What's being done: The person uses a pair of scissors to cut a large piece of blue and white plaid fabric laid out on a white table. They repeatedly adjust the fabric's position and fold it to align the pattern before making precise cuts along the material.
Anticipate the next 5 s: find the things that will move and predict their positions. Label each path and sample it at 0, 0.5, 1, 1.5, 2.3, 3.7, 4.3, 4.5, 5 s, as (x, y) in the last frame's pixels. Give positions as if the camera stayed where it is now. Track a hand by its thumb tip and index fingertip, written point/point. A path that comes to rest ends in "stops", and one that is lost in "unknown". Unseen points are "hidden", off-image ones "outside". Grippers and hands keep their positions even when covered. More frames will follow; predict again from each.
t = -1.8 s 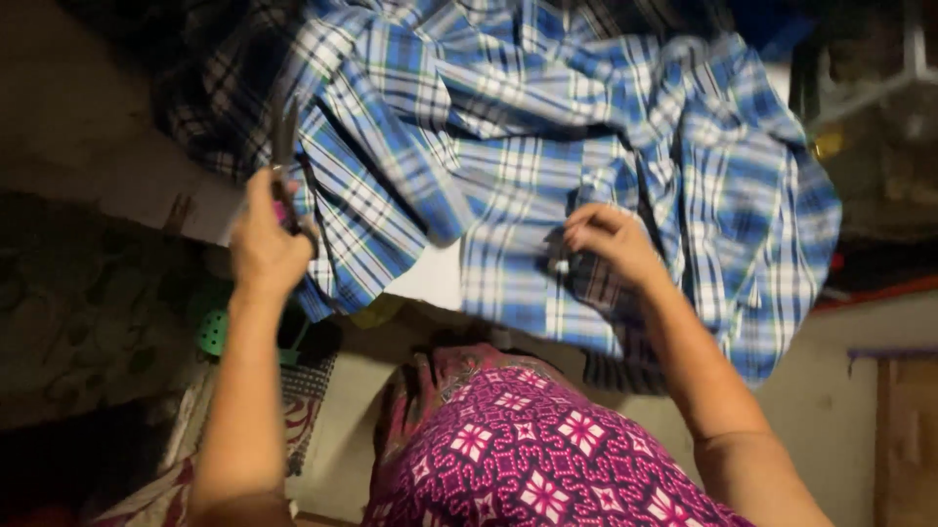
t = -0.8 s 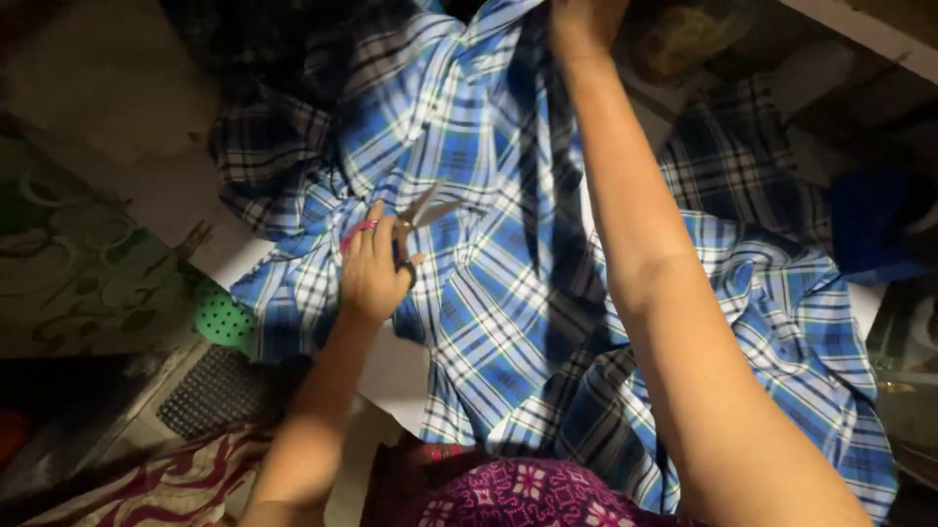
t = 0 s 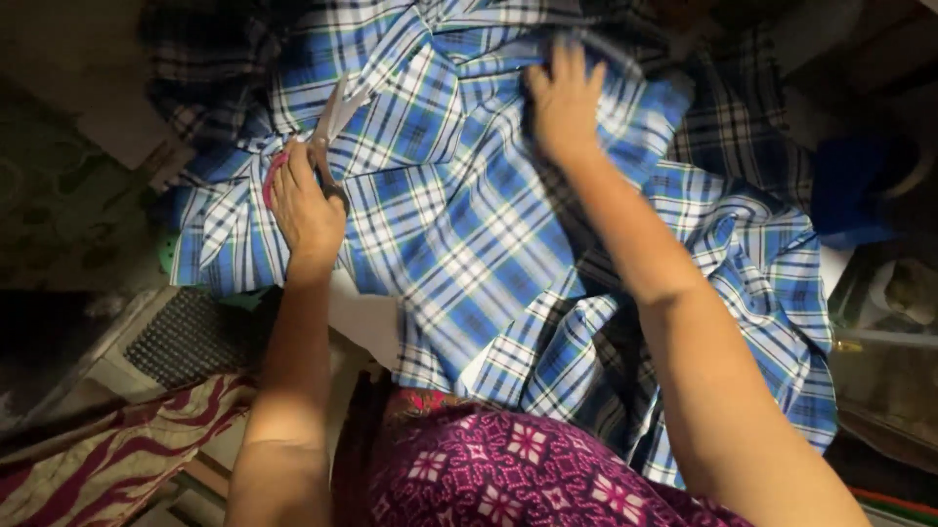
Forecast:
metal scissors with black and pink handles: (319, 143) (426, 206) (391, 241) (382, 364) (426, 334) (469, 305) (485, 290) (486, 292) (493, 283)
blue and white plaid fabric: (440, 168) (440, 186) (442, 228) (439, 240) (456, 245) (487, 231) (496, 224) stops
left hand: (326, 194)/(297, 141) (386, 243)/(402, 210) (418, 303)/(398, 235) (361, 421)/(361, 391) (412, 382)/(413, 357) (464, 355)/(455, 322) (478, 342)/(470, 310) (476, 344)/(468, 308) (490, 328)/(484, 296)
right hand: (529, 104)/(529, 73) (518, 197)/(534, 140) (491, 304)/(504, 277) (450, 348)/(458, 345) (449, 354)/(452, 351) (447, 358)/(452, 359) (447, 361)/(450, 362) (445, 365)/(449, 365) (441, 372)/(447, 372)

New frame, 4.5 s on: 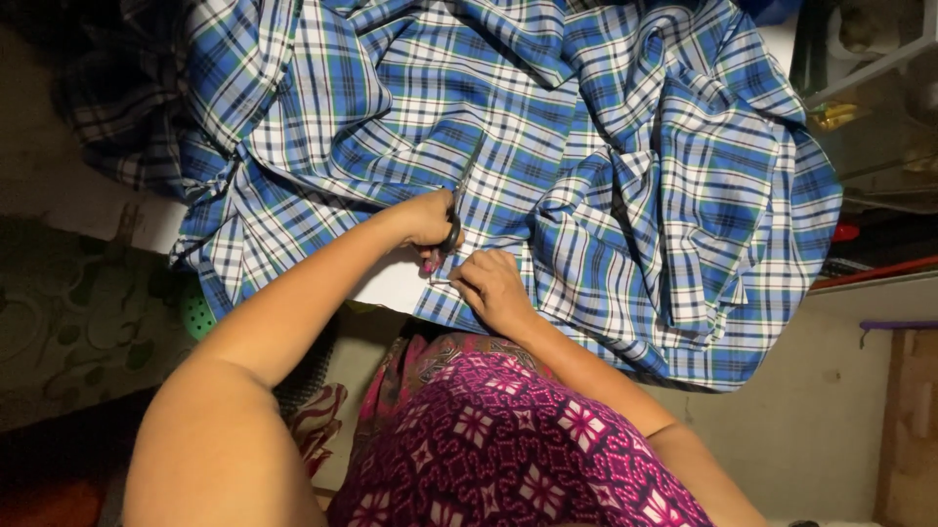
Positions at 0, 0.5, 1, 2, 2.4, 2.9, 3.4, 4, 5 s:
metal scissors with black and pink handles: (459, 202) (461, 190) (463, 177) (468, 154) (477, 140) (485, 121) (486, 115) (424, 126) (322, 158)
blue and white plaid fabric: (440, 135) (436, 135) (440, 128) (439, 112) (440, 103) (443, 89) (444, 80) (439, 68) (372, 115)
left hand: (469, 250)/(452, 227) (475, 229)/(461, 209) (467, 224)/(460, 213) (472, 203)/(458, 193) (478, 186)/(469, 178) (484, 168)/(471, 159) (480, 157)/(474, 150) (411, 170)/(417, 135) (307, 202)/(312, 158)
right hand: (451, 283)/(455, 281) (451, 289)/(456, 288) (451, 297)/(456, 295) (451, 315)/(457, 313) (450, 319)/(458, 316) (453, 322)/(456, 319) (454, 326)/(456, 322) (474, 256)/(469, 226) (488, 11)/outside

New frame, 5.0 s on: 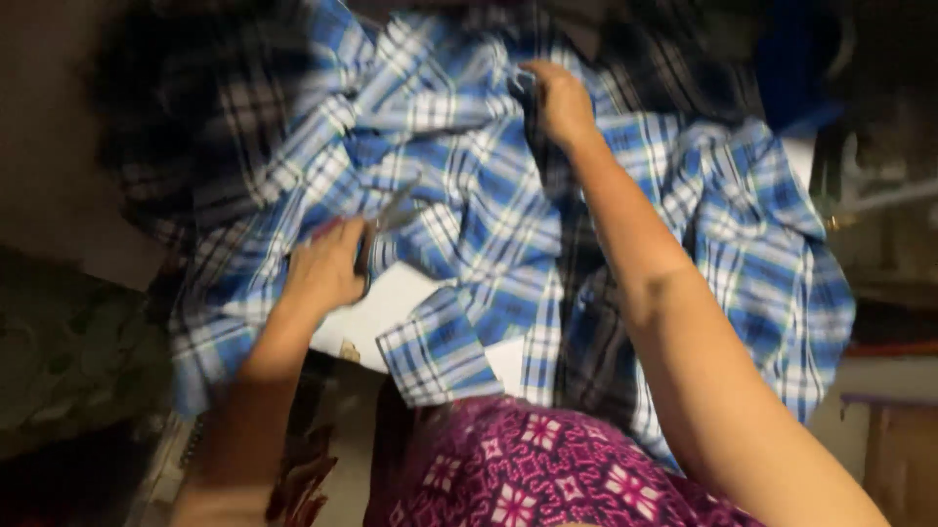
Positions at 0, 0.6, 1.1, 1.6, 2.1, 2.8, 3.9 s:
metal scissors with black and pink handles: (374, 230) (350, 240) (408, 246) (415, 297) (412, 323) (455, 272) (456, 263)
blue and white plaid fabric: (418, 183) (421, 160) (428, 183) (413, 207) (410, 214) (425, 210) (428, 210)
left hand: (354, 272)/(363, 229) (340, 293)/(335, 254) (408, 315)/(410, 258) (415, 349)/(417, 315) (405, 370)/(404, 351) (464, 304)/(451, 285) (465, 299)/(448, 287)
right hand: (542, 103)/(519, 70) (542, 59)/(550, 26) (462, 309)/(461, 300) (466, 322)/(484, 318) (472, 303)/(473, 295) (475, 310)/(472, 302) (477, 311)/(474, 302)

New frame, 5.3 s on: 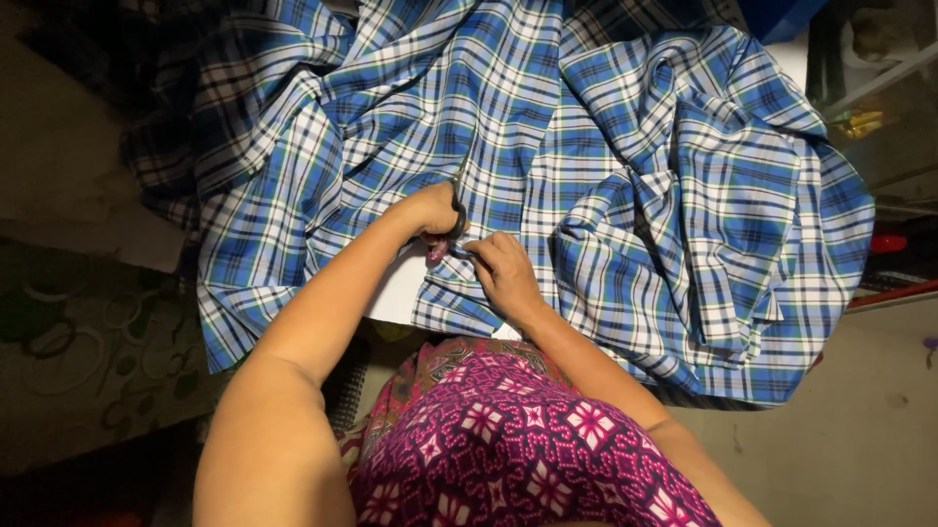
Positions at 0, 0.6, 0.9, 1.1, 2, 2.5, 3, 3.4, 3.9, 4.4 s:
metal scissors with black and pink handles: (457, 195) (459, 183) (465, 168) (465, 166) (476, 130) (482, 115) (488, 105) (490, 105) (468, 142) (477, 179)
blue and white plaid fabric: (410, 143) (411, 134) (409, 130) (407, 128) (405, 100) (409, 92) (408, 89) (410, 88) (397, 63) (389, 87)
left hand: (466, 226)/(451, 216) (468, 218)/(460, 210) (470, 206)/(462, 197) (470, 195)/(463, 189) (480, 175)/(470, 168) (484, 158)/(474, 147) (481, 150)/(473, 144) (491, 160)/(480, 134) (454, 204)/(478, 166) (467, 232)/(489, 189)
right hand: (470, 257)/(465, 250) (472, 259)/(466, 253) (475, 259)/(466, 254) (475, 259)/(467, 253) (476, 272)/(468, 262) (475, 280)/(466, 269) (467, 290)/(463, 283) (463, 301)/(460, 293) (586, 120)/(586, 113) (662, 84)/(576, 69)

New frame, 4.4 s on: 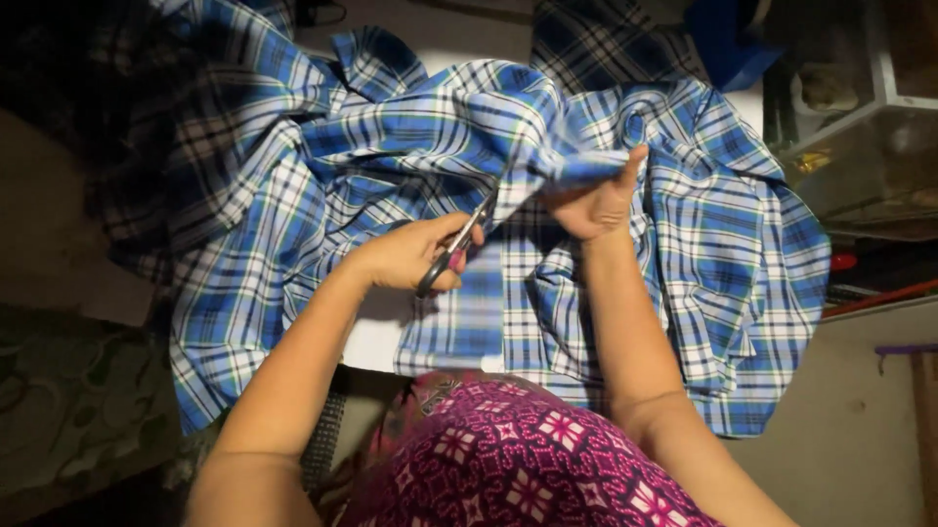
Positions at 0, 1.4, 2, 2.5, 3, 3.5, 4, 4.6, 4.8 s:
metal scissors with black and pink handles: (465, 237) (521, 236) (529, 236) (522, 248) (524, 252) (529, 253) (533, 250) (529, 254) (526, 255)
blue and white plaid fabric: (374, 146) (385, 172) stops
left hand: (456, 291)/(476, 246) (517, 297)/(509, 259) (531, 297)/(520, 257) (510, 300)/(513, 263) (512, 308)/(515, 264) (525, 307)/(521, 264) (540, 305)/(524, 263) (520, 308)/(522, 266) (511, 309)/(516, 267)
right hand: (638, 147)/(556, 129) (545, 210)/(558, 174) (541, 222)/(552, 178) (576, 170)/(562, 169) (571, 203)/(568, 191) (562, 229)/(568, 197) (561, 235)/(565, 207) (585, 207)/(586, 190) (578, 198)/(571, 182)

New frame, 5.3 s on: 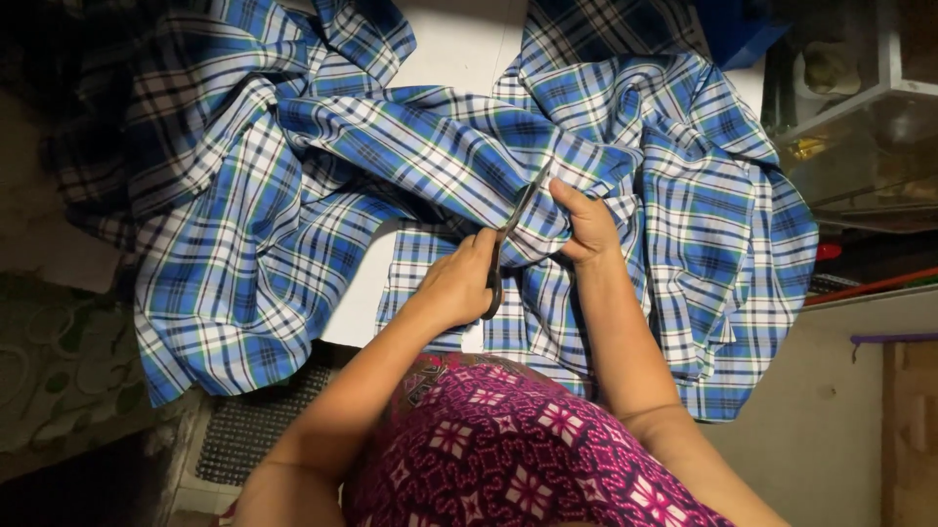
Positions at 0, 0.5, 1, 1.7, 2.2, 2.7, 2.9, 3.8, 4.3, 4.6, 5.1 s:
metal scissors with black and pink handles: (504, 234) (506, 236) (515, 241) (514, 255) (504, 273) (476, 273) (469, 271) (491, 266) (494, 266) stops
blue and white plaid fabric: (359, 143) (356, 147) (359, 148) (361, 151) (360, 158) (359, 158) (360, 157) (359, 160) (353, 160) stops
left hand: (500, 293)/(492, 250) (507, 295)/(502, 249) (513, 305)/(511, 255) (511, 320)/(509, 275) (499, 340)/(499, 294) (462, 333)/(468, 283) (454, 328)/(459, 280) (472, 319)/(481, 275) (481, 319)/(487, 274) (487, 319)/(486, 276) (496, 324)/(495, 279)
right hand: (544, 188)/(538, 171) (536, 199)/(539, 170) (544, 233)/(551, 197) (539, 253)/(548, 210) (536, 277)/(549, 234) (598, 209)/(567, 205) (553, 235)/(548, 221) (560, 190)/(541, 192) (556, 211)/(561, 192) (543, 203)/(555, 207) (527, 208)/(539, 213)

